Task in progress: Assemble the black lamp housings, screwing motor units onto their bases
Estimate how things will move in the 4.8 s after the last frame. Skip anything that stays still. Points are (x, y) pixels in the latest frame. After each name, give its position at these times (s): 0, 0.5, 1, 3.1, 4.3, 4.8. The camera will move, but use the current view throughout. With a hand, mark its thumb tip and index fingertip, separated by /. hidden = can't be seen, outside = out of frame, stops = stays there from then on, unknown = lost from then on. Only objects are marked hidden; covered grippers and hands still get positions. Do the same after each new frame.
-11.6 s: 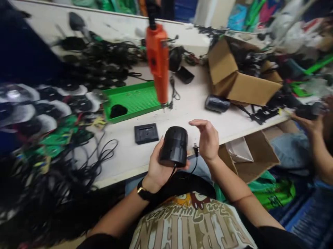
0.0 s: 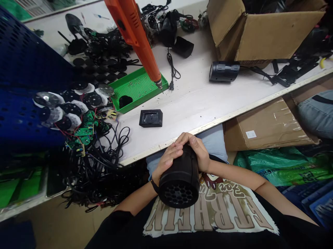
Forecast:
black cylindrical lamp housing with power cord: (180, 178) (174, 160) (185, 169) (168, 125) (177, 123) (173, 126)
right hand: (192, 136)/(180, 149) (190, 127)/(180, 140) (200, 134)/(187, 147) (170, 124)/(168, 115) (179, 118)/(181, 109) (180, 116)/(177, 110)

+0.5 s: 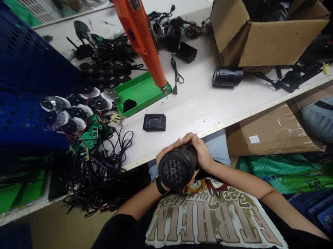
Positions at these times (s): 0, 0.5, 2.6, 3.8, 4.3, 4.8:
black cylindrical lamp housing with power cord: (178, 166) (189, 176) (172, 130) (180, 128) (177, 130) (172, 141)
left hand: (192, 165)/(175, 146) (192, 169)/(184, 152) unknown
right hand: (195, 133)/(184, 146) (206, 140)/(191, 153) (174, 129)/(172, 119) (182, 122)/(184, 113) (184, 122)/(181, 115) (180, 117)/(173, 129)

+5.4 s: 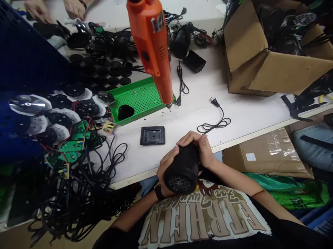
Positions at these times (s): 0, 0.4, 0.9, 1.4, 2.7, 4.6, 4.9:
black cylindrical lamp housing with power cord: (183, 169) (185, 168) (188, 154) (189, 147) (189, 146) (180, 155) (182, 158)
right hand: (206, 134)/(182, 147) (196, 130)/(184, 147) (204, 133)/(181, 141) (203, 125)/(185, 136) (202, 130)/(187, 129) (199, 133)/(181, 132) (194, 147)/(175, 145)

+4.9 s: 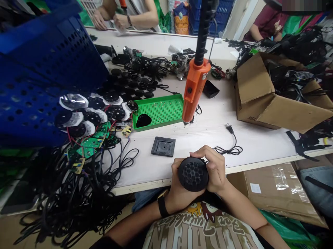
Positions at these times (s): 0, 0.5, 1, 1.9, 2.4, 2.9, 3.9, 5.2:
black cylindrical lamp housing with power cord: (193, 174) (194, 167) (190, 159) (189, 151) (221, 158) (194, 158) (164, 171) (166, 169)
left hand: (206, 183)/(187, 163) (205, 180)/(186, 161) (203, 174)/(185, 153) (195, 150)/(189, 142) (231, 162)/(216, 147) (203, 159)/(190, 145) (166, 181)/(167, 161) (167, 177)/(166, 160)
right hand: (212, 165)/(190, 159) (213, 159)/(188, 155) (209, 139)/(186, 143) (219, 169)/(223, 153) (218, 177)/(229, 146) (192, 180)/(201, 148) unknown

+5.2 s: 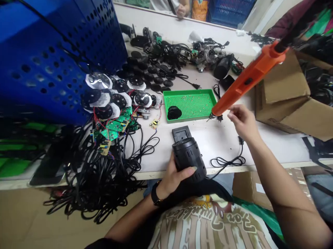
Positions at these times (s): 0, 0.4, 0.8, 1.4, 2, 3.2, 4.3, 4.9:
left hand: (192, 167)/(187, 151) (187, 165)/(179, 151) (189, 170)/(178, 152) (184, 164)/(180, 149) stops
right hand: (227, 114)/(226, 111) (205, 159)/(204, 156) (200, 167)/(206, 163) (209, 107)/(209, 108) (211, 109)/(212, 111) (197, 149)/(188, 148) (194, 104)/(191, 102) (189, 105)/(186, 105)

